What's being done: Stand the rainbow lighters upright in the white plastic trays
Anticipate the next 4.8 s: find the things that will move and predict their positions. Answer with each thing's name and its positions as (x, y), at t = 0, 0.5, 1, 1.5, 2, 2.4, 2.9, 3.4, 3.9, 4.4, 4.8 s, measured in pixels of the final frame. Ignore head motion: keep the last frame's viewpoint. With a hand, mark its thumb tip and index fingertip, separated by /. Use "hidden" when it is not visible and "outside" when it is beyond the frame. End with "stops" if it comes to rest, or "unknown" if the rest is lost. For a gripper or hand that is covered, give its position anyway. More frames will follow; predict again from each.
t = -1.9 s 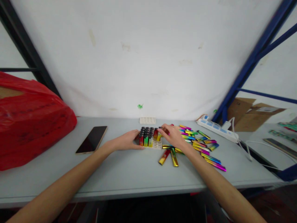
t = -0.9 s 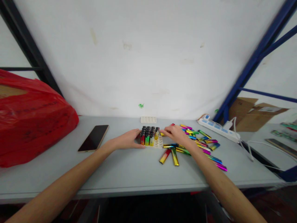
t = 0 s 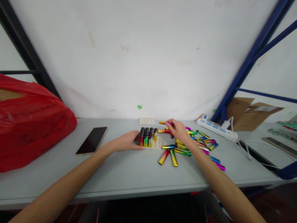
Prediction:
magenta and gold lighter: (166, 123) (167, 125) (166, 130) (165, 130) (157, 137) stops
red and gold lighter: (164, 131) (164, 131) (164, 131) (164, 131) (164, 131) (164, 131) (163, 130) (170, 128) (167, 128) (164, 130) (161, 136)
right hand: (165, 123)/(165, 124) (161, 123)/(162, 127) (163, 124)/(167, 133) (158, 129)/(161, 133) (154, 136)/(156, 138) (157, 133)/(162, 139) (164, 130)/(164, 131) (168, 118)/(170, 125) (165, 118)/(168, 131) (163, 121)/(164, 134) (156, 132)/(161, 135)

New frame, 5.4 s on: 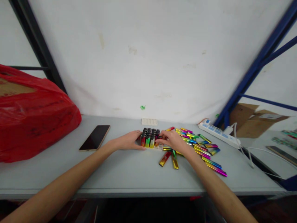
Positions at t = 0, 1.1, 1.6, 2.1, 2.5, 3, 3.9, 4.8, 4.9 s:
blue and gold lighter: (169, 149) (170, 125) (171, 126) (169, 133) (169, 131) (159, 142) stops
right hand: (154, 141)/(160, 141) (170, 125)/(174, 127) (166, 124)/(167, 129) (162, 130)/(168, 138) (162, 129)/(165, 136) (156, 140)/(165, 144) (170, 130)/(165, 126) (164, 125)/(168, 133) (165, 124)/(166, 131)

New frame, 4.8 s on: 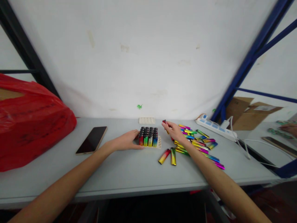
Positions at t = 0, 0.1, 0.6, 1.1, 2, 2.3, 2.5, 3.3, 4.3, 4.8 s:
red and gold lighter: (166, 125) (165, 125) (166, 129) (165, 129) (161, 129) (159, 132) stops
red and gold lighter: (164, 156) (164, 156) (164, 156) (164, 156) (164, 156) (164, 156) (164, 156) (164, 156) (170, 125) (167, 129)
right hand: (161, 123)/(166, 130) (162, 122)/(163, 129) (163, 121)/(168, 133) (162, 120)/(164, 133) (159, 126)/(161, 128) (159, 133)/(160, 131) (159, 134)/(160, 132) (168, 157)/(166, 150) (166, 122)/(166, 126) (162, 128)/(166, 134)

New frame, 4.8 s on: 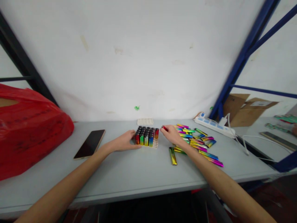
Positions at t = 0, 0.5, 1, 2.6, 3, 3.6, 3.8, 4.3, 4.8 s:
red and gold lighter: (165, 129) (163, 134) (158, 135) (156, 135) (156, 135) (156, 135) hidden hidden hidden
green and gold lighter: (173, 156) (173, 156) (173, 156) (166, 125) (167, 128) (162, 135) (159, 138) (157, 137) (156, 137)
right hand: (160, 129)/(164, 134) (157, 131)/(162, 136) (156, 136)/(159, 139) (160, 125)/(162, 130) (161, 125)/(167, 134) (155, 132)/(162, 137) (153, 137)/(161, 141) (154, 138)/(162, 141) (173, 128)/(173, 126)

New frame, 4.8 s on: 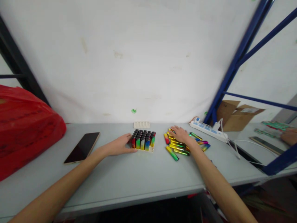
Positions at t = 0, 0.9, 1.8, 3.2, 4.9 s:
green and gold lighter: hidden hidden (199, 165) (164, 132) (153, 142)
right hand: (170, 132)/(170, 130) (167, 134)/(166, 134) (192, 166)/(189, 164) (162, 125)/(165, 134) (151, 141)/(161, 144)

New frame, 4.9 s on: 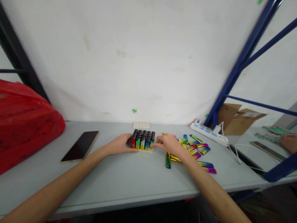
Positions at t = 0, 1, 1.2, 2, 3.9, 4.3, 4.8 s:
white plastic lighter tray: (143, 147) (143, 147) (143, 147) (143, 147) hidden (143, 147) (148, 139)
magenta and gold lighter: hidden (169, 134) (170, 133) (164, 132) (159, 140) (152, 145) (157, 136)
right hand: (150, 141)/(160, 145) (169, 137)/(169, 136) (168, 133)/(168, 134) (161, 124)/(162, 135) (151, 143)/(154, 143) (151, 145)/(159, 147) (162, 142)/(160, 138)

